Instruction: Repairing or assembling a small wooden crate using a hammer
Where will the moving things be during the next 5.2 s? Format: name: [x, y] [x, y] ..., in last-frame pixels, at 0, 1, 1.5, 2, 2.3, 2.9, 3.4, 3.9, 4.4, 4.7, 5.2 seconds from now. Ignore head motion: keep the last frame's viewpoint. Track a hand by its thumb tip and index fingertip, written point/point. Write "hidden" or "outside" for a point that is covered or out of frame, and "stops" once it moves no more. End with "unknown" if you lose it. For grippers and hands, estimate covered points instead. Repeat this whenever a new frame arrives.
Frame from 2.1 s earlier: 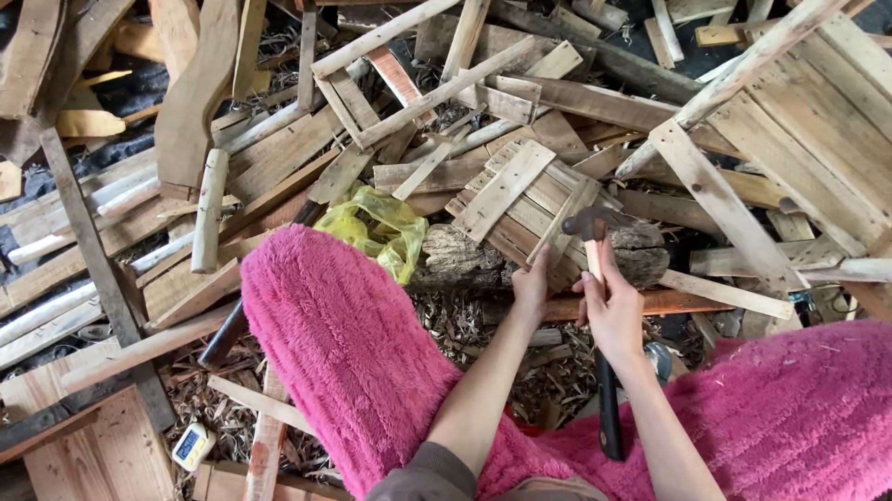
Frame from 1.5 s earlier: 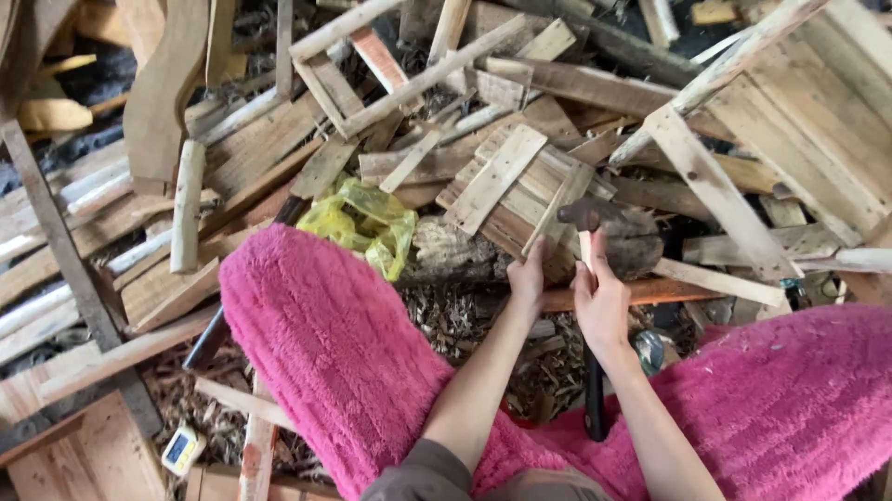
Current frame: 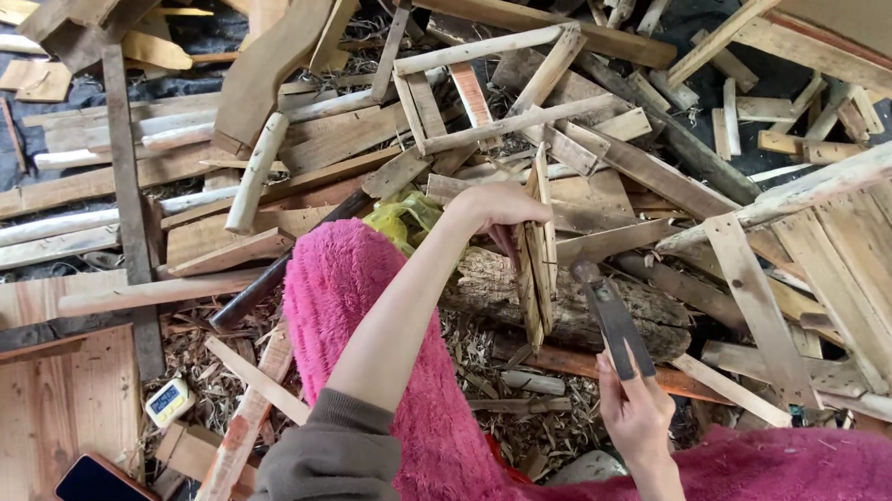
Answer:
claw hammer with black grip: [623, 359] [707, 382] [667, 411] [664, 399] [656, 394] [665, 391] [641, 384] [653, 381] [650, 378] [668, 381] [689, 383]
small slatted wooden panel: [537, 250] [624, 207] [586, 277] [591, 274] [586, 271] [592, 266] [591, 269] [605, 260] [594, 269] [597, 266] [615, 263]
left hand: [541, 219]/[529, 231] [598, 234]/[582, 202] [586, 313]/[574, 318] [590, 319]/[575, 329] [584, 320]/[571, 331] [597, 312]/[579, 324] [595, 318]/[579, 334] [607, 312]/[584, 327] [607, 315]/[581, 321] [607, 312]/[584, 327] [620, 309]/[601, 326]
right hand: [605, 364]/[614, 340] [691, 366]/[683, 376] [667, 373]/[692, 343] [664, 358]/[639, 363] [653, 371]/[672, 339] [661, 373]/[669, 350] [625, 368]/[620, 370] [641, 357]/[656, 324] [639, 366]/[656, 331] [654, 362]/[652, 353] [673, 364]/[681, 342]

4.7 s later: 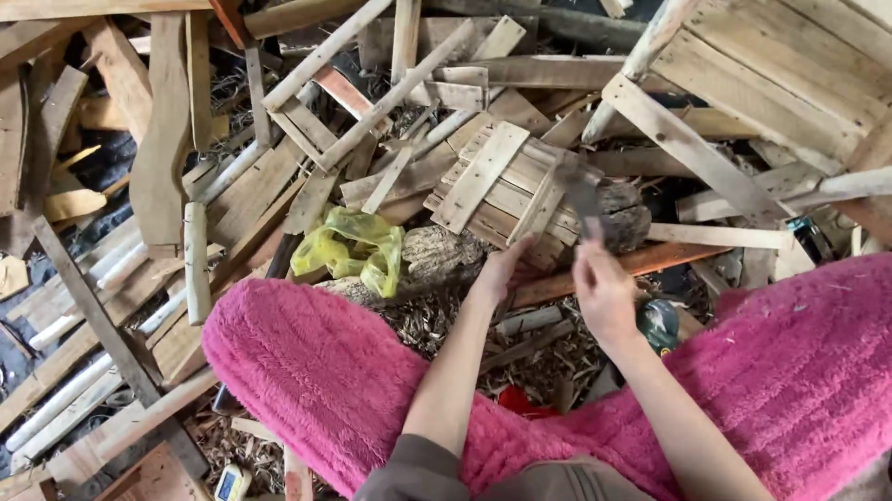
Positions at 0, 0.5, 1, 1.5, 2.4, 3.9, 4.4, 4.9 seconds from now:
claw hammer with black grip: [596, 264] [600, 258] [575, 275] [574, 271] [571, 269] [610, 238] [593, 243] [608, 231]
small slatted wooden panel: [510, 191] [523, 180] [508, 191] [504, 192] [506, 189] [483, 192] [485, 190] [491, 189]
left hand: [536, 228]/[531, 250] [546, 219]/[543, 242] [532, 230]/[531, 250] [522, 234]/[514, 245] [526, 230]/[524, 252] [508, 233]/[508, 253] [509, 234]/[511, 254] [519, 235]/[517, 255]
right hand: [576, 254]/[572, 247] [580, 249]/[577, 225] [560, 264]/[557, 231] [560, 260]/[556, 227] [556, 261]/[549, 230] [596, 226]/[603, 238] [586, 227]/[577, 248] [597, 210]/[594, 224]

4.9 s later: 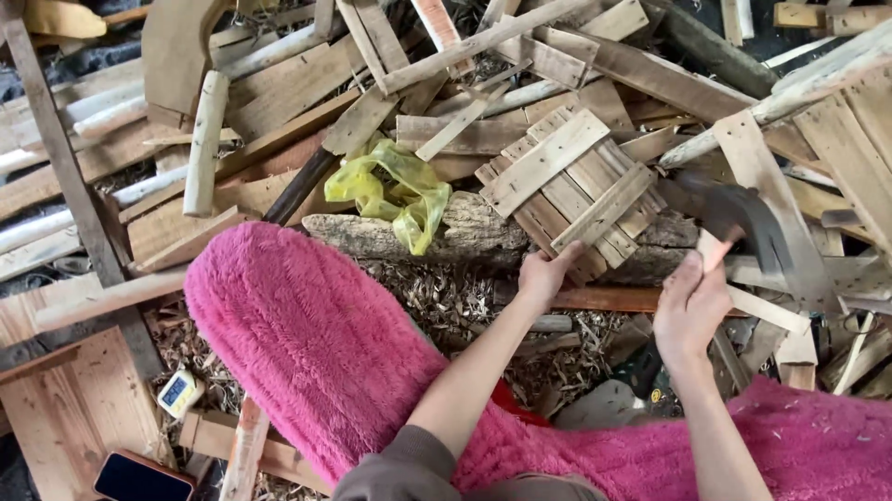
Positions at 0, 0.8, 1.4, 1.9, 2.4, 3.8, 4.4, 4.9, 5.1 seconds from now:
claw hammer with black grip: [694, 281] [666, 282] [683, 271] [671, 279] [656, 293] [672, 302] [694, 325] [679, 335] [679, 335]
small slatted wooden panel: [571, 189] [565, 197] [569, 195] [565, 198] [573, 193] [575, 203] [579, 214] stops
left hand: [587, 248]/[570, 265] [571, 252]/[563, 268] [583, 250]/[562, 263] [580, 253]/[562, 268] [585, 252]/[559, 258] [490, 185]/[476, 190] [488, 183]/[478, 198] [508, 183]/[493, 197] [499, 180]/[493, 196]
right hand: [694, 256]/[679, 267] [649, 260]/[648, 283] [673, 262]/[662, 280] [651, 266]/[645, 283] [634, 265]/[636, 285] [666, 281]/[665, 296] [656, 270]/[648, 294] [599, 287]/[615, 276] [601, 274]/[626, 275]

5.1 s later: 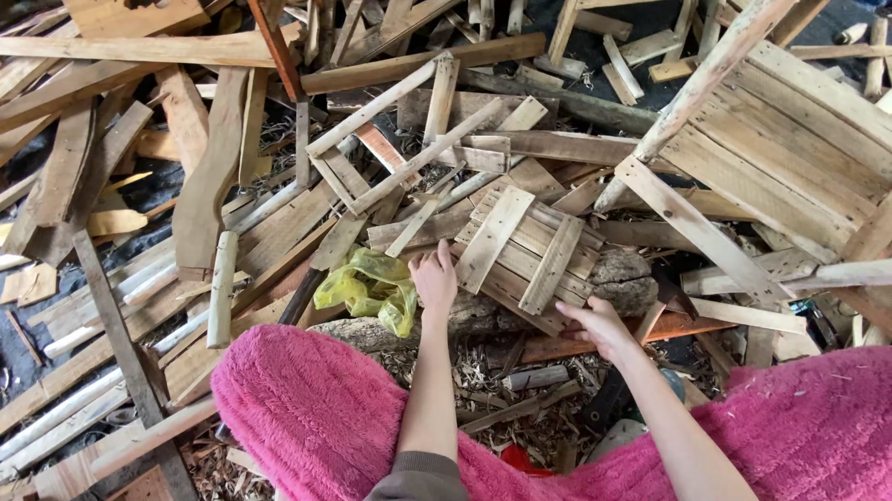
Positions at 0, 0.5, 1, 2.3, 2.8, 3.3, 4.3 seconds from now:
left hand: [447, 243]/[449, 257] [422, 254]/[421, 250] [433, 254]/[436, 251] [539, 300]/[531, 273] [534, 304]/[534, 278] [534, 301]/[534, 281] [470, 259]/[446, 254]
right hand: [560, 303]/[591, 300] [579, 284]/[581, 300] [593, 256]/[600, 261] [588, 267]/[601, 258] [587, 275]/[608, 261] [585, 272]/[603, 266] [582, 274]/[600, 261]

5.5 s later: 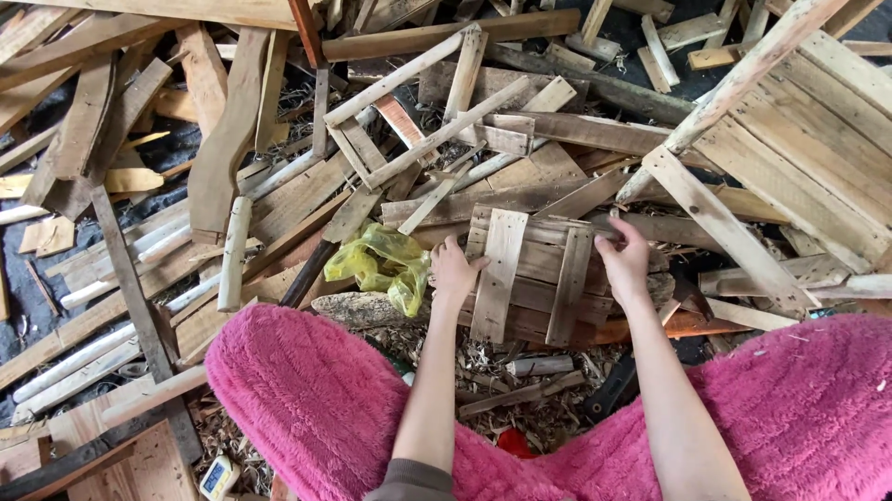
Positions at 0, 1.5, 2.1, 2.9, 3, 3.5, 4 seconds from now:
small slatted wooden panel: [538, 281] [539, 292] [537, 291] [523, 284] [522, 286] [514, 290] [526, 292]
left hand: [489, 261]/[457, 241] [504, 250]/[482, 219] [502, 249]/[480, 219] [508, 252]/[492, 194] [519, 271]/[511, 208] [538, 286]/[543, 270] [539, 282]/[534, 264]
right hand: [592, 239]/[608, 217] [585, 279]/[592, 236] [582, 289]/[593, 242] [570, 276]/[561, 238] [569, 280]/[562, 241] [576, 286]/[557, 245] [589, 263]/[585, 249]

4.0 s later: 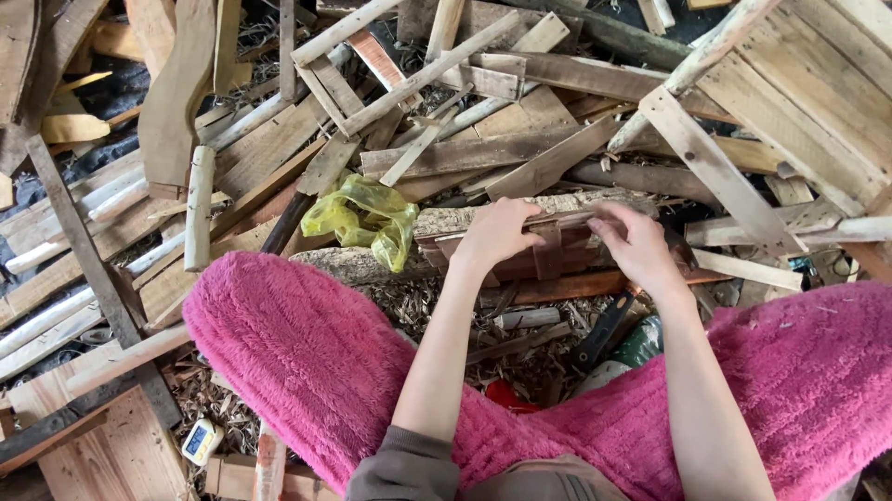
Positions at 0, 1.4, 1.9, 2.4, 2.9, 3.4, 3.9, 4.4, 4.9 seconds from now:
small slatted wooden panel: [527, 253] [523, 255] [509, 277] [514, 280] stops
left hand: [541, 243]/[536, 225] [543, 237]/[533, 219] [537, 251]/[531, 229] [529, 241]/[527, 217] [533, 244]/[539, 216] [536, 241]/[535, 214] [532, 227]/[528, 215] [452, 268]/[426, 266] [414, 221]/[408, 231]
right hand: [594, 222]/[589, 207] [571, 220]/[572, 219] [559, 234]/[573, 232] [573, 245]/[581, 216] [570, 247]/[569, 211] [566, 240]/[566, 215] [562, 241]/[560, 217] [551, 239]/[556, 221] [555, 240]/[559, 221]

